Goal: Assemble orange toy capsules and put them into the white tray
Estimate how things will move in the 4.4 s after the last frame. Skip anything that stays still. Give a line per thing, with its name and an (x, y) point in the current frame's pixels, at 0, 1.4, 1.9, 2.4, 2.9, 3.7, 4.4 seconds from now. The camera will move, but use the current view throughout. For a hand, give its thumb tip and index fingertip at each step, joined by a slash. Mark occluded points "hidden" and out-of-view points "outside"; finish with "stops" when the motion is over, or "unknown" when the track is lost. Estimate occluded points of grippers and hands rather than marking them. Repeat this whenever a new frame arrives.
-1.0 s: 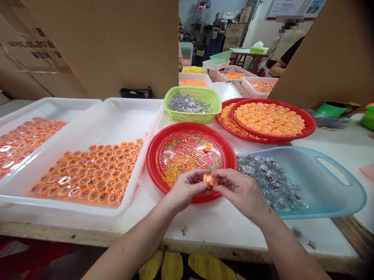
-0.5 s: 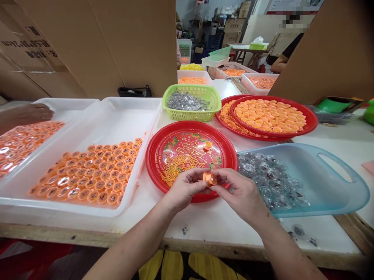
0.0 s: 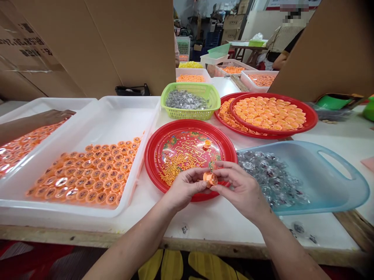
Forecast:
orange toy capsule: (210, 180) (209, 180) (145, 126) (137, 135) hidden hidden hidden
orange toy capsule: (207, 144) (207, 144) (207, 144) (207, 144) (207, 144) (197, 145) (191, 155)
left hand: (209, 184)/(210, 172) (213, 185)/(211, 178) (152, 131)/(149, 129) (141, 132)/(139, 132) (172, 126)/(173, 122) (203, 150)/(200, 141) (193, 153)/(189, 151)
right hand: (215, 183)/(212, 175) (214, 183)/(211, 180) (226, 195)/(223, 182) unknown

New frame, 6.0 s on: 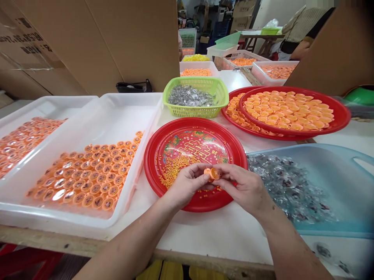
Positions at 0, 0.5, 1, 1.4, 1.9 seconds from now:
left hand: (212, 175)/(214, 168) (213, 178)/(214, 165) (215, 180)/(215, 167) (215, 177)/(211, 172) (217, 178)/(210, 176)

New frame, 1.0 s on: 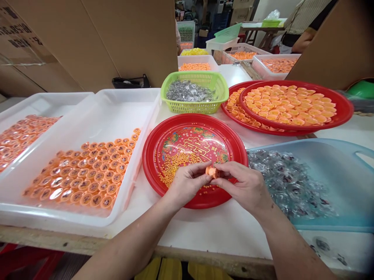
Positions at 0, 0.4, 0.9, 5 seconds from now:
red patterned tray with yellow beads: (195, 159) (195, 159) (195, 159) outside
left hand: (215, 177)/(214, 164) (215, 173)/(211, 168) (217, 175)/(210, 173) unknown
right hand: (216, 176)/(213, 170) (213, 175)/(211, 165) (210, 175)/(210, 171) outside

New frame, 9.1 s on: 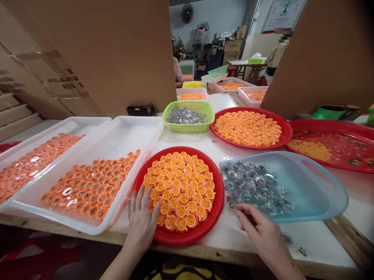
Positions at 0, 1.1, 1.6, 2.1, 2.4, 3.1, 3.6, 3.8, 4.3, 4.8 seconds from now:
red tray of orange capsule shells: (180, 193) (185, 181) stops
orange toy capsule: hidden hidden (177, 208) (177, 208) (176, 209) (170, 205) (171, 201) (174, 202) (171, 195) (172, 196)
clear plastic cap: (233, 206) (230, 212) (227, 214) (225, 215) (224, 217) (224, 215) (225, 215) (217, 210) (175, 190) hidden
left hand: (155, 205)/(150, 189) (179, 188)/(183, 189) (176, 212)/(175, 205) (177, 212)/(176, 204) (177, 213)/(176, 208) (169, 210)/(175, 199) (171, 209)/(175, 198) (177, 208)/(180, 198) (170, 195)/(175, 188) (172, 192)/(173, 195)
right hand: (239, 212)/(236, 210) (232, 219)/(228, 215) (225, 220)/(223, 216) (224, 222)/(222, 218) (224, 222)/(222, 219) (223, 221)/(222, 218) (226, 220)/(224, 218) (219, 209)/(215, 208) (178, 191)/(173, 188) (177, 200)/(169, 197)

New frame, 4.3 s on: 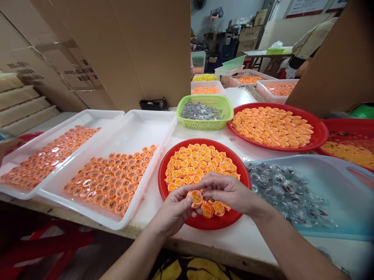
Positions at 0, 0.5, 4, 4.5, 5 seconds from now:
orange toy capsule: (196, 198) (196, 198) (156, 148) (154, 148) hidden
left hand: (194, 197)/(196, 189) (195, 194)/(194, 195) (156, 149)/(157, 145) (156, 150)/(156, 147) (166, 141)/(168, 140)
right hand: (204, 193)/(197, 189) (201, 203)/(193, 199) unknown

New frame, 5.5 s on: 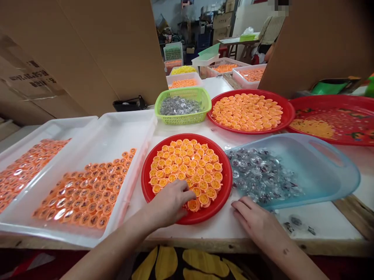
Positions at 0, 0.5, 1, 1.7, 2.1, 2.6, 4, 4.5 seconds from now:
orange toy capsule: (193, 204) (191, 203) (186, 199) (187, 201) (190, 200) (193, 196) (198, 193) (112, 148)
clear plastic cap: (236, 205) (237, 209) (235, 206) (227, 213) (205, 203) (193, 195) hidden hidden
left hand: (185, 207)/(194, 204) (187, 207)/(192, 201) (181, 205)/(188, 198) (184, 206)/(188, 198) (195, 212)/(192, 195) (197, 204)/(195, 192) (197, 200)/(198, 190) (117, 147)/(112, 146)
right hand: (237, 208)/(232, 210) (242, 210)/(246, 216) (238, 211)/(235, 203) (228, 212)/(228, 213) (209, 204)/(204, 204) (197, 199)/(190, 195) (198, 197)/(196, 194) unknown

